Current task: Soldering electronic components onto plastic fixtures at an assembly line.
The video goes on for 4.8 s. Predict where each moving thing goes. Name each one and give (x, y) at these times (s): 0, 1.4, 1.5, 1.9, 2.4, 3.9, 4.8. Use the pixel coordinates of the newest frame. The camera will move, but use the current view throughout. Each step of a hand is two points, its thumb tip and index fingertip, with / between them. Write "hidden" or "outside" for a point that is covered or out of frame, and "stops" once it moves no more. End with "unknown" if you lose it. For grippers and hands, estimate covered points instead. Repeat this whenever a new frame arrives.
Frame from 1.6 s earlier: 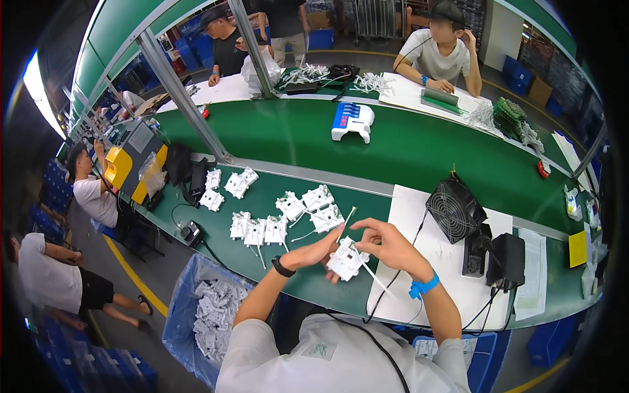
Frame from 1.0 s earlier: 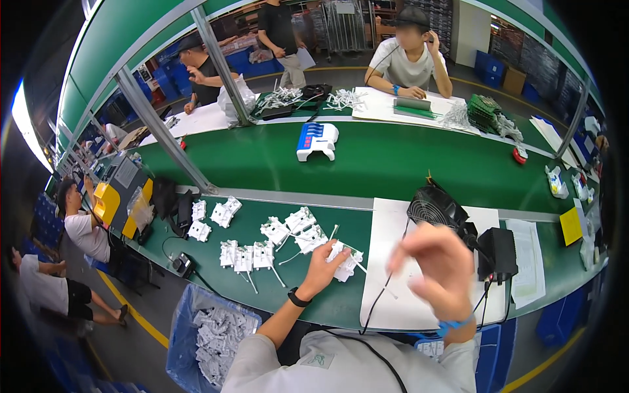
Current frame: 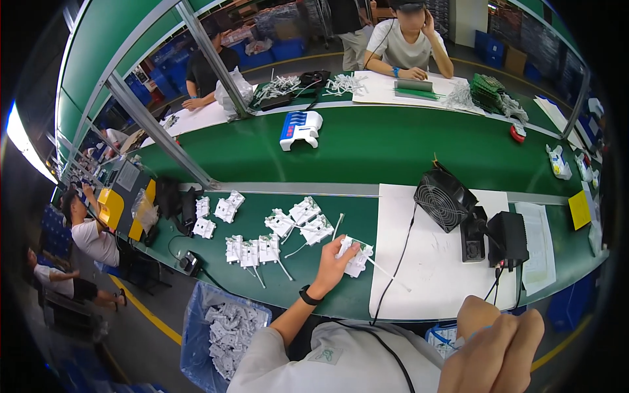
white plastic fixture with circuit board and lead: (355, 256) (406, 254) (410, 256) (419, 263) (432, 256) (423, 262) (424, 261)
black soldering iron: (490, 239) (490, 239) (490, 239) (490, 239) (497, 241) (482, 269) (482, 264)
left hand: (356, 244)/(356, 247) (412, 255)/(411, 240) (415, 259)/(416, 243) (426, 268)/(424, 254) (432, 263)/(436, 248) (416, 275)/(427, 262) (419, 273)/(429, 260)

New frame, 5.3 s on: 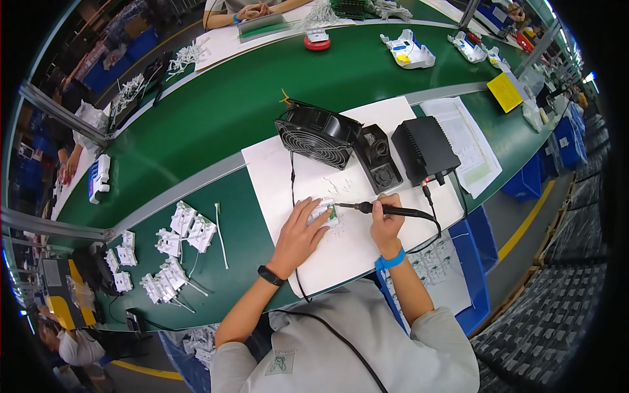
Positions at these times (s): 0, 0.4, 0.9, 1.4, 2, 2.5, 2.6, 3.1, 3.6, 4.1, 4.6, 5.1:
white plastic fixture with circuit board and lead: (324, 212) (324, 212) (324, 211) (328, 214) (313, 208) (315, 207) (315, 207) (315, 207) (320, 204) (317, 204) (329, 196) (319, 194)
right hand: (372, 200)/(377, 205) (369, 201)/(376, 206) (372, 200)/(377, 206) (392, 188)/(391, 193) (382, 192)/(383, 198) (371, 199)/(374, 204) (371, 200)/(375, 205) (372, 201)/(377, 207) (389, 197)/(391, 199) (375, 200)/(381, 202) (384, 183)/(387, 183) (375, 186)/(379, 187)

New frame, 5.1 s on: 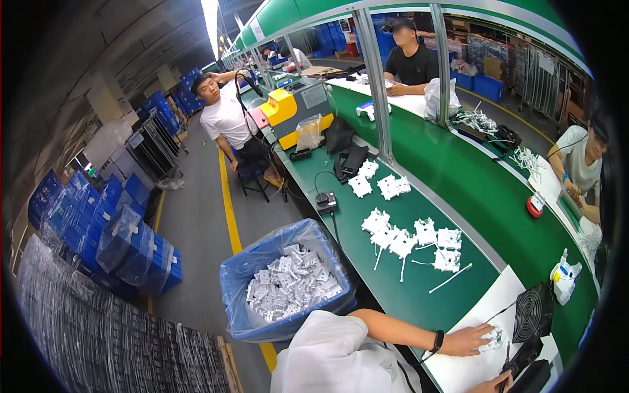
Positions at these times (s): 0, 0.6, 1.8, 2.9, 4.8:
black soldering iron: (505, 371) (501, 380) (505, 385) (501, 372) (499, 374)
right hand: (512, 369)/(509, 373) (499, 377)/(497, 378) (504, 380)/(501, 377) (497, 365)/(496, 371) (499, 372)/(491, 376)

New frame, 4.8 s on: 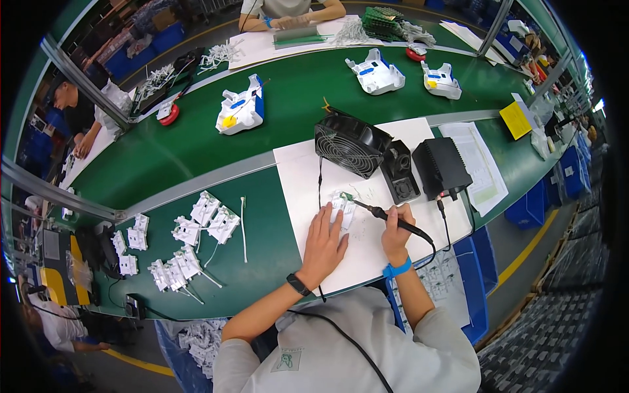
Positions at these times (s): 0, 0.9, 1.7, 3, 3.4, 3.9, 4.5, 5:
white plastic fixture with circuit board and lead: hidden hidden (342, 208) (231, 266) stops
black soldering iron: (391, 218) (385, 222) (419, 171) stops
white plastic fixture: (129, 264) (129, 264) (129, 264) (129, 264) (129, 264) (129, 258) (145, 264) (229, 252)
white cable with small green circuit board: (244, 230) (244, 230) (244, 230) (249, 231) (289, 220) (283, 209) (244, 265) (227, 236)
right hand: (391, 207)/(389, 216) (383, 211)/(387, 220) (414, 160)/(413, 167) (245, 201)/(250, 187) (273, 196)/(275, 186) (275, 193)/(279, 191) (231, 227)/(238, 229) (246, 234)/(242, 233)

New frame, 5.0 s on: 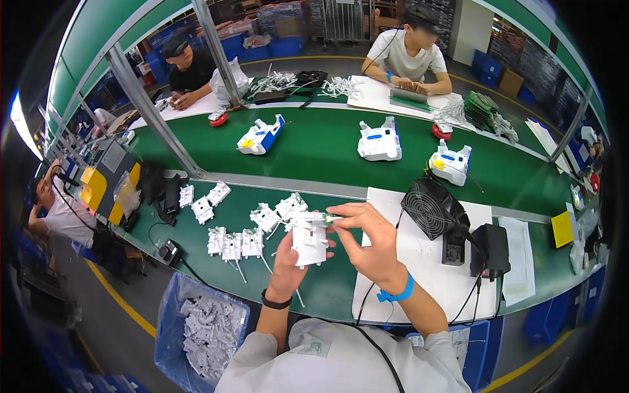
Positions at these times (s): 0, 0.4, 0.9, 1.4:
white plastic fixture: (310, 239) (331, 243) (326, 264) (354, 252)
white cable with small green circuit board: (333, 218) (346, 223) (358, 277) (378, 256)
left hand: (291, 249)/(312, 216) (310, 251)/(324, 227) (320, 257)/(332, 255) (359, 240)/(350, 245)
right hand: (338, 228)/(339, 224) (345, 231)/(346, 226) (353, 264)/(357, 255) (379, 251)/(377, 244)

